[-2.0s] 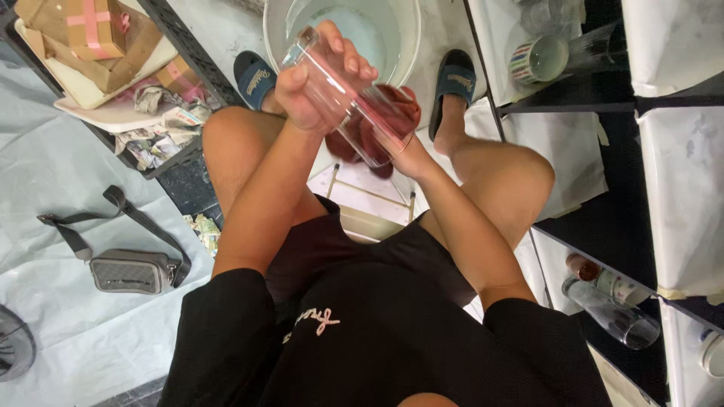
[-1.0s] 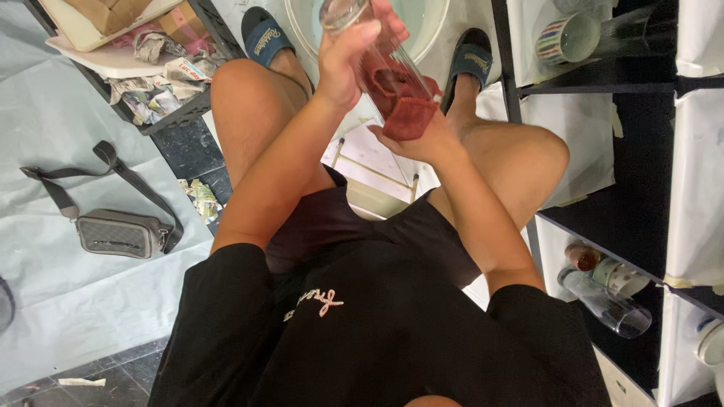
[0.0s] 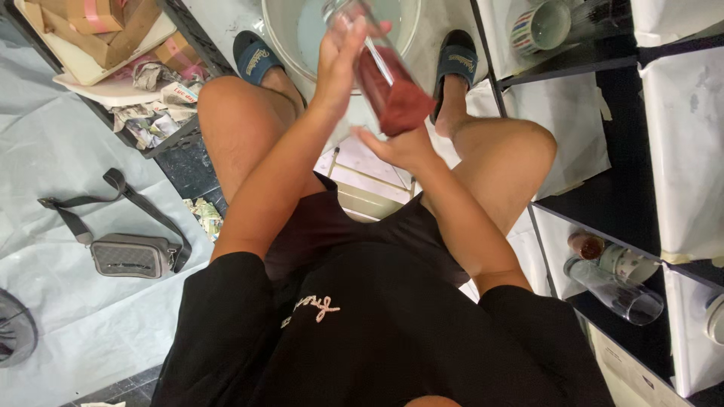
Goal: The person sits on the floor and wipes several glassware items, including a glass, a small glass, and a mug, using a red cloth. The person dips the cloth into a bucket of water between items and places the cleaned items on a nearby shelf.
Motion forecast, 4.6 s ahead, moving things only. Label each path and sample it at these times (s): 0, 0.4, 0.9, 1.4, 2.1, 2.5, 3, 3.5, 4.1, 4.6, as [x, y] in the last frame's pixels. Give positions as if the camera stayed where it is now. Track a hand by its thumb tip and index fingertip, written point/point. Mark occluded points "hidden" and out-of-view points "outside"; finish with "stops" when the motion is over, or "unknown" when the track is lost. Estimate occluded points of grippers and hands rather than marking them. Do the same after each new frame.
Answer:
tall clear ribbed glass: [376, 62] [363, 67] [362, 72] [382, 68] [366, 70] [370, 65] [370, 63] [358, 62] [309, 27] [332, 39]
red cloth: [396, 96] [381, 107] [390, 111] [399, 98] [393, 103] [402, 102] [389, 102] [387, 104] [455, 61] [387, 92]
left hand: [346, 17]/[368, 11] [361, 36]/[366, 14] [352, 59]/[375, 24] [344, 25]/[375, 14] [318, 24]/[371, 11] [326, 16]/outside [356, 23]/[376, 21] [327, 26]/[367, 9] outside [288, 1]/outside
right hand: [357, 139]/[368, 79] [341, 153]/[354, 103] [405, 141]/[371, 78] [355, 154]/[371, 72] [458, 113]/[380, 63] [407, 119]/[388, 60] [349, 150]/[369, 73] [422, 116]/[377, 69] [494, 77]/[469, 53] [369, 122]/[374, 82]

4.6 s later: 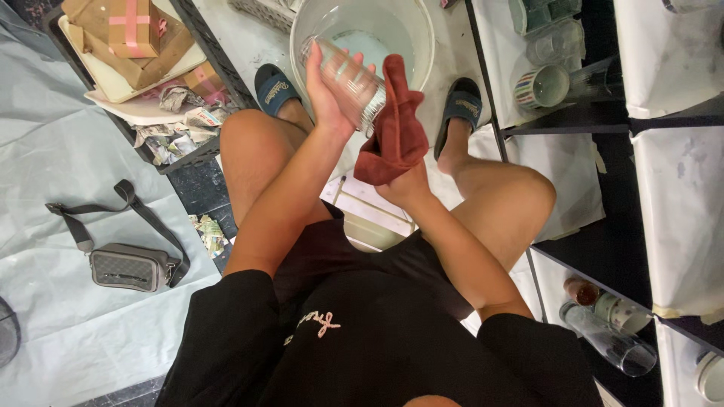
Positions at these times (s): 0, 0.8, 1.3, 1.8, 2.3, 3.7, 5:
tall clear ribbed glass: [345, 81] [373, 97] [372, 84] [359, 82] [395, 90] [530, 256] outside
red cloth: [394, 130] [384, 136] [392, 133] [394, 130] [424, 101] [543, 287] outside
left hand: [310, 48]/[345, 48] [376, 71]/[382, 62] [375, 71]/[381, 56] [354, 61]/[357, 51] [406, 107]/[397, 67] [495, 216]/[536, 230] [588, 312]/[590, 323]
right hand: [375, 156]/[383, 120] [350, 153]/[358, 105] [370, 144]/[380, 101] [376, 133]/[380, 112] [409, 139]/[417, 117] [499, 295]/[579, 258] outside

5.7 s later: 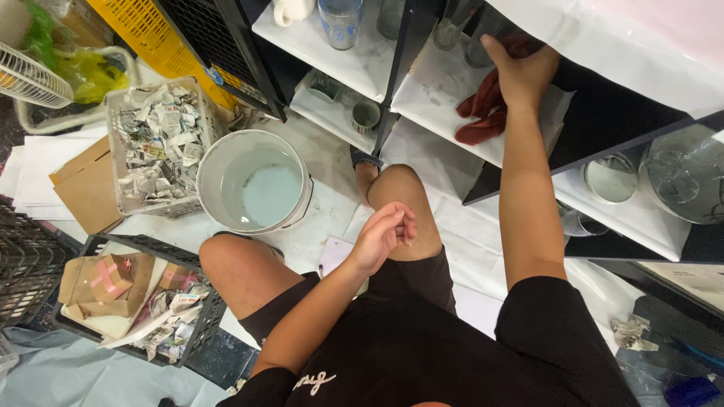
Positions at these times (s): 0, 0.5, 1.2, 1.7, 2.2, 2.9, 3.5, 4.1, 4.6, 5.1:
red cloth: [489, 102] [388, 228] [243, 265] [325, 204] [327, 194] [305, 204] [299, 208] [286, 172] [244, 236] [282, 179]
ceramic cup with colorful stripes: [364, 115] [364, 115] [364, 115] [364, 115] [361, 137] [305, 163] [267, 185] [223, 211] [266, 242] [267, 220]
left hand: [396, 214]/[409, 218] [373, 247]/[365, 218] [252, 252]/[253, 251] [316, 178]/[302, 163] [361, 139]/[330, 116] [302, 158]/[269, 143] unknown
right hand: [490, 48]/[535, 29] [396, 228]/[401, 189] [280, 238]/[266, 239] [345, 190]/[319, 185] [346, 177]/[322, 172] [322, 188]/[297, 186] [308, 184]/[286, 189] [307, 155]/[281, 160] [269, 260]/[253, 234] [287, 180]/[282, 175]

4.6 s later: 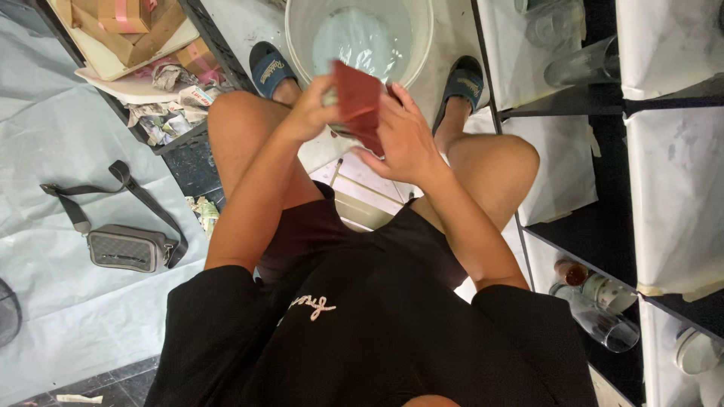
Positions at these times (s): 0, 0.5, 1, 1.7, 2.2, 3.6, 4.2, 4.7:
red cloth: [360, 104] [446, 80] [384, 133] [420, 110] [430, 109] [426, 114] [403, 119] [397, 131]
ceramic cup with colorful stripes: [343, 107] [356, 83] [365, 109] [383, 105] [418, 73] [398, 102] [397, 84] [393, 96]
left hand: [353, 111]/[365, 84] [359, 91]/[368, 62] [371, 128]/[382, 101] [382, 139]/[387, 71] [373, 91]/[380, 49] [362, 89]/[379, 86] [374, 118]/[381, 62] [376, 118]/[380, 83]
right hand: [361, 151]/[371, 111] [455, 89]/[446, 73] [359, 166]/[368, 152] [418, 108]/[388, 103] [398, 115]/[400, 96] [390, 132]/[380, 119] [387, 117]/[384, 111] [382, 136]/[374, 122]

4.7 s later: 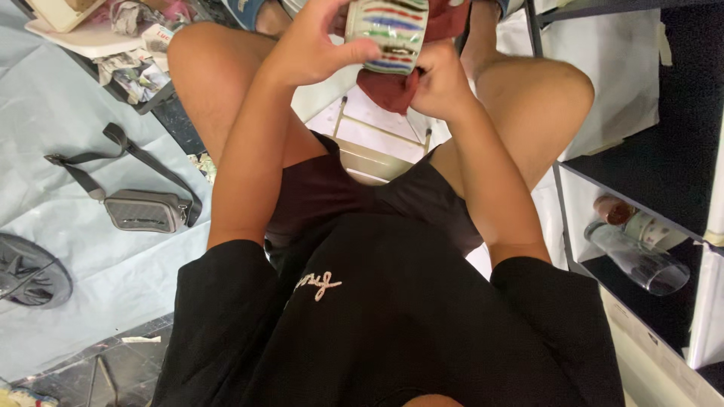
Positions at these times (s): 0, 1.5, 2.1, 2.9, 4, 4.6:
red cloth: [405, 70] [419, 53] [411, 74] outside [437, 61] [432, 38]
ceramic cup with colorful stripes: [386, 34] [391, 35] [403, 18] outside [408, 39] [396, 47]
left hand: [377, 56]/[381, 5] [378, 29]/[388, 11] [374, 42]/outside [362, 53]/outside [390, 73]/[418, 7] [377, 29]/[403, 10]
right hand: [388, 78]/[376, 62] [402, 77]/[386, 62] [391, 76]/[390, 49] outside [425, 73]/[413, 66] [403, 74]/[404, 50]

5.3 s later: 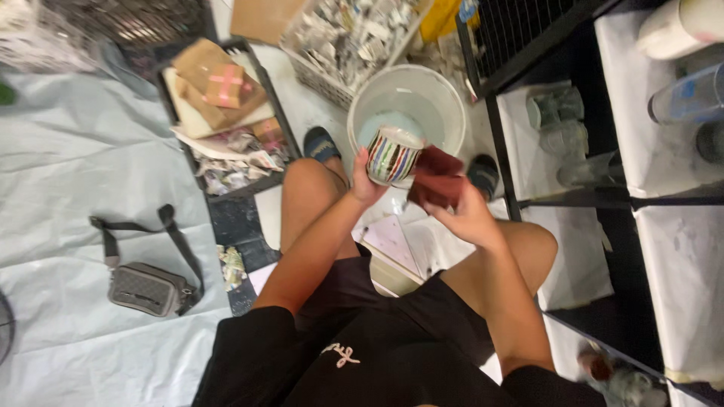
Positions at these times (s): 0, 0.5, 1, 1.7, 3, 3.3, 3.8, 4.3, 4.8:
red cloth: [436, 179] [427, 182] [432, 175] [474, 150] [467, 161] [432, 160] [419, 183] [414, 173] [414, 160]
ceramic cup with colorful stripes: [393, 156] [402, 159] [386, 144] [394, 140] hidden hidden hidden hidden hidden
left hand: [360, 145]/[403, 132] [375, 142]/[406, 137] [357, 128]/[397, 128] [374, 139]/[398, 136] [389, 128]/[389, 110] [427, 178]/[427, 160] [416, 170]/[415, 171] [410, 155]/[418, 161] [390, 141]/[394, 150]
right hand: [433, 204]/[438, 176] [430, 205]/[445, 165] [460, 190]/[459, 182] [488, 164]/[482, 151] [497, 176]/[456, 152] [426, 186]/[454, 152] [407, 196]/[432, 157] [439, 161]/[429, 157] [409, 183]/[451, 140]

